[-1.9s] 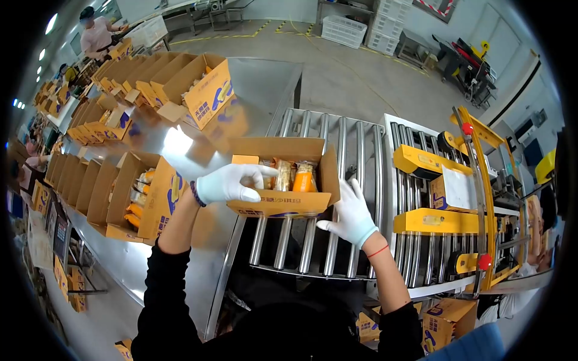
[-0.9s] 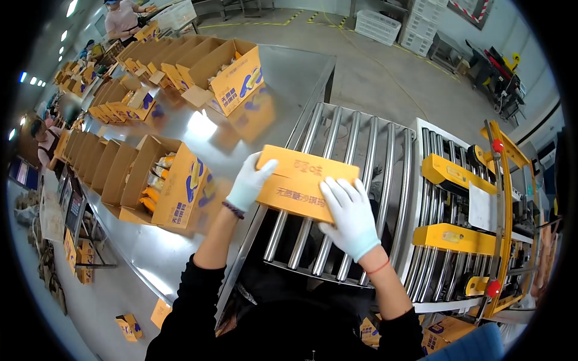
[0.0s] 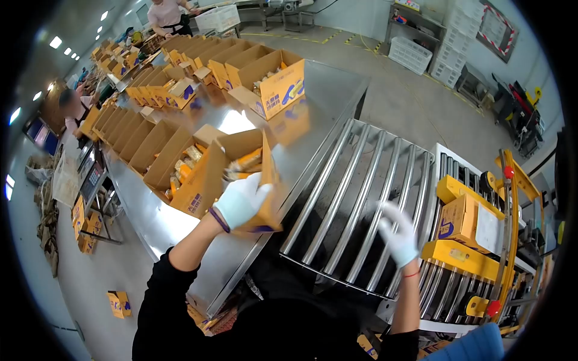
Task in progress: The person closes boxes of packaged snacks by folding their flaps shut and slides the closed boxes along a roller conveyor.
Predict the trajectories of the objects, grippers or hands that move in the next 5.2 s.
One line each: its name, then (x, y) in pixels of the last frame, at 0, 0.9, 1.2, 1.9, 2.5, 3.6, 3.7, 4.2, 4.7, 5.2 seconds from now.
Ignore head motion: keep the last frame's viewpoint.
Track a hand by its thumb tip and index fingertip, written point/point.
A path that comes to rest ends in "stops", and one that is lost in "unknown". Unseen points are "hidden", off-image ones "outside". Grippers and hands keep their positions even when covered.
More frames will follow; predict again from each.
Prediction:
yellow snack box: (244, 179) (339, 198) (435, 194) (468, 219) hidden hidden hidden hidden hidden hidden
yellow snack box: (274, 84) (274, 84) (274, 84) (333, 145) (357, 185) (459, 225) (459, 225) (459, 225) hidden hidden
yellow snack box: (185, 173) (185, 173) (185, 173) (185, 173) (185, 173) (191, 174) (208, 182) (339, 195) (344, 199) (453, 201)
left hand: (267, 189)/(259, 184) (303, 180)/(300, 171) (410, 193)/(404, 182) (300, 152)/(304, 146) (336, 185)/(328, 165) (196, 196)/(188, 193) (232, 190)/(224, 186) (301, 178)/(306, 175) (313, 175)/(319, 171) (370, 146)/(362, 138)
right hand: (377, 226)/(383, 203) (346, 245)/(351, 208) (405, 211)/(421, 176) (376, 215)/(408, 182) (368, 208)/(376, 178) (408, 224)/(411, 209) (346, 241)/(352, 216) (345, 242)/(342, 221) (343, 250)/(354, 215) (424, 206)/(432, 185)

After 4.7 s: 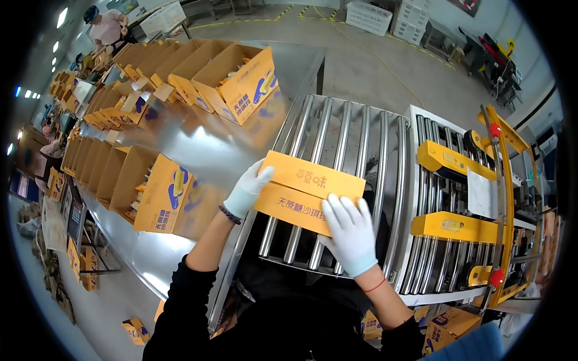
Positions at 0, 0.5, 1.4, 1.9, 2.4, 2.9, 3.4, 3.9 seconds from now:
yellow snack box: (309, 192) (438, 173) (468, 201) hidden hidden hidden hidden hidden
yellow snack box: (238, 85) (238, 85) (302, 186) (333, 180) (438, 184) (463, 204) hidden hidden
yellow snack box: (154, 191) (154, 191) (154, 191) (154, 191) (157, 191) (275, 202) (295, 202) (353, 172)
left hand: (272, 166)/(279, 159) (332, 121)/(322, 112) (280, 165)/(272, 163) (296, 154)/(292, 146) (197, 196)/(180, 172) (214, 193)/(209, 169) (275, 178)/(268, 177) (336, 154)/(325, 141)
right hand: (322, 239)/(326, 202) (405, 177)/(411, 152) (336, 204)/(347, 167) (356, 224)/(368, 178) (420, 191)/(439, 164) (302, 249)/(299, 215) (318, 220)/(321, 186) (368, 209)/(387, 165)

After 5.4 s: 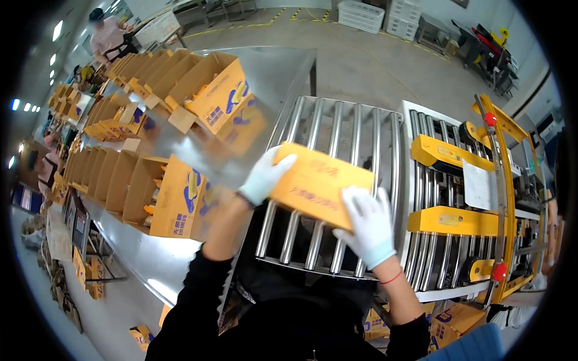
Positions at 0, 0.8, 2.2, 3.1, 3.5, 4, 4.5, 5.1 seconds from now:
yellow snack box: (319, 185) (440, 191) hidden hidden hidden hidden hidden hidden
yellow snack box: (165, 199) (164, 201) (424, 169) (463, 194) hidden hidden hidden hidden
yellow snack box: (211, 92) (211, 92) (211, 92) (295, 171) (308, 175) (418, 176) (440, 193) hidden
yellow snack box: (122, 185) (122, 185) (122, 185) (122, 185) (122, 185) (122, 185) (185, 211) (254, 192)
left hand: (294, 158)/(292, 149) (188, 209)/(179, 197) (315, 133)/(305, 116) (268, 174)/(267, 157) (280, 144)/(278, 136) (331, 203)/(329, 180) (195, 193)/(188, 175) (265, 177)/(261, 165)
right hand: (340, 234)/(346, 189) (350, 214)/(338, 206) (397, 178)/(401, 153) (318, 216)/(319, 201) (321, 215)/(338, 170) (393, 177)/(404, 149) (296, 231)/(289, 211) (290, 174)/(288, 133)

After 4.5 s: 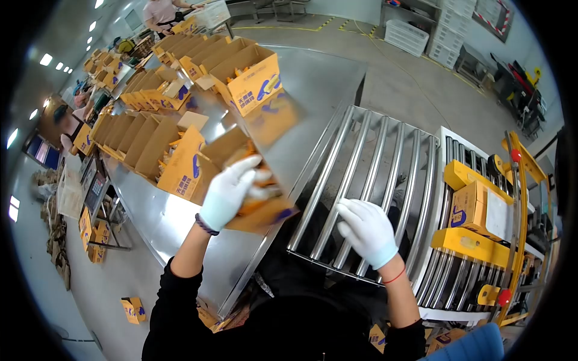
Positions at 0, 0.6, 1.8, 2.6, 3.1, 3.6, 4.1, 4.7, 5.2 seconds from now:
yellow snack box: (248, 185) (332, 179) (471, 207) hidden hidden hidden hidden hidden hidden
yellow snack box: (172, 159) (172, 159) (278, 192) (309, 186) (445, 184) (476, 215) (476, 215) hidden hidden
yellow snack box: (142, 144) (142, 144) (142, 144) (142, 144) (142, 144) (198, 166) (327, 186) (349, 179) (452, 192)
left hand: (251, 173)/(245, 155) (320, 171)/(319, 159) (249, 164)/(255, 154) (291, 164)/(282, 155) (403, 198)/(399, 191) (223, 189)/(214, 187) (303, 190)/(299, 189) (315, 161)/(310, 157) (268, 162)/(259, 142)
right hand: (342, 226)/(340, 206) (346, 171)/(354, 134) (335, 238)/(340, 201) (334, 229)/(349, 186) (411, 195)/(436, 164) (399, 212)/(394, 201) (347, 230)/(345, 204) (364, 234)/(376, 197) (438, 196)/(453, 175)

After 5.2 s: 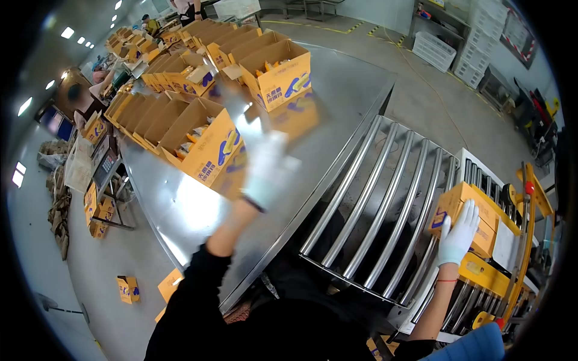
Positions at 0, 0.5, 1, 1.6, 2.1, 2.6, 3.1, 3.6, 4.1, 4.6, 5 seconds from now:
yellow snack box: (470, 218) (485, 244) hidden hidden hidden hidden hidden hidden hidden hidden hidden
yellow snack box: (201, 141) (286, 182) (365, 200) (442, 200) (482, 229) (491, 241) hidden hidden hidden hidden hidden
yellow snack box: (167, 126) (167, 126) (167, 126) (167, 126) (196, 139) (367, 195) (384, 199) (469, 203) (484, 224) (484, 224) hidden
yellow snack box: (277, 75) (277, 75) (277, 75) (277, 75) (277, 75) (277, 75) (277, 75) (277, 75) (299, 86) (375, 197) (375, 209)
left hand: (294, 163)/(287, 142) (276, 146)/(278, 145) (355, 177)/(345, 177) (420, 201)/(408, 179) (189, 146)/(180, 134) (313, 194)/(318, 187) (336, 175)/(322, 156) (420, 173)/(415, 157) (289, 109)/(284, 109) (334, 209)/(339, 192) (349, 175)/(347, 166)
right hand: (453, 219)/(470, 200) (351, 246)/(363, 214) (375, 215)/(387, 181) (415, 222)/(440, 187) (450, 228)/(448, 213) (360, 241)/(371, 208) (377, 233)/(393, 194) (441, 206)/(460, 182) (420, 217)/(426, 194) (371, 234)/(377, 211) (358, 252)/(386, 217)

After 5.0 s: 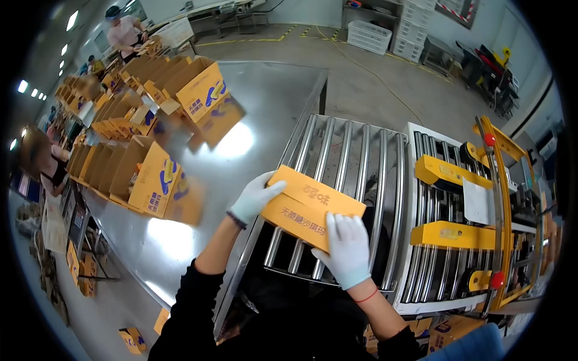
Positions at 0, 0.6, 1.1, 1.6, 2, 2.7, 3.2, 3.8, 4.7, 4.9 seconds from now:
yellow snack box: (312, 208) (426, 193) (445, 213) hidden hidden hidden hidden hidden hidden hidden
yellow snack box: (146, 177) (146, 177) (202, 211) (275, 207) (321, 192) (445, 199) (445, 199) hidden hidden hidden
yellow snack box: (197, 90) (197, 90) (197, 90) (197, 90) (197, 90) (238, 101) (301, 193) (323, 198) (437, 189) (442, 202)
yellow snack box: hidden (130, 181) (130, 181) (130, 181) (130, 181) (130, 181) (130, 181) (130, 181) (130, 181) (146, 192)
left hand: (285, 182)/(285, 173) (217, 177)/(207, 164) (198, 184)/(200, 172) (283, 205)/(269, 188) (308, 176)/(301, 167) (243, 120)/(242, 116) (269, 216)/(266, 177) (300, 177)/(289, 170) (205, 186)/(192, 170) (178, 205)/(175, 204)
right hand: (316, 252)/(331, 213) (410, 193)/(426, 172) (296, 247)/(292, 214) (317, 223)/(313, 186) (347, 239)/(361, 196) (385, 204)/(385, 185) (323, 244)/(322, 220) (343, 201)/(340, 174) (419, 195)/(421, 178) (359, 218)/(362, 196)

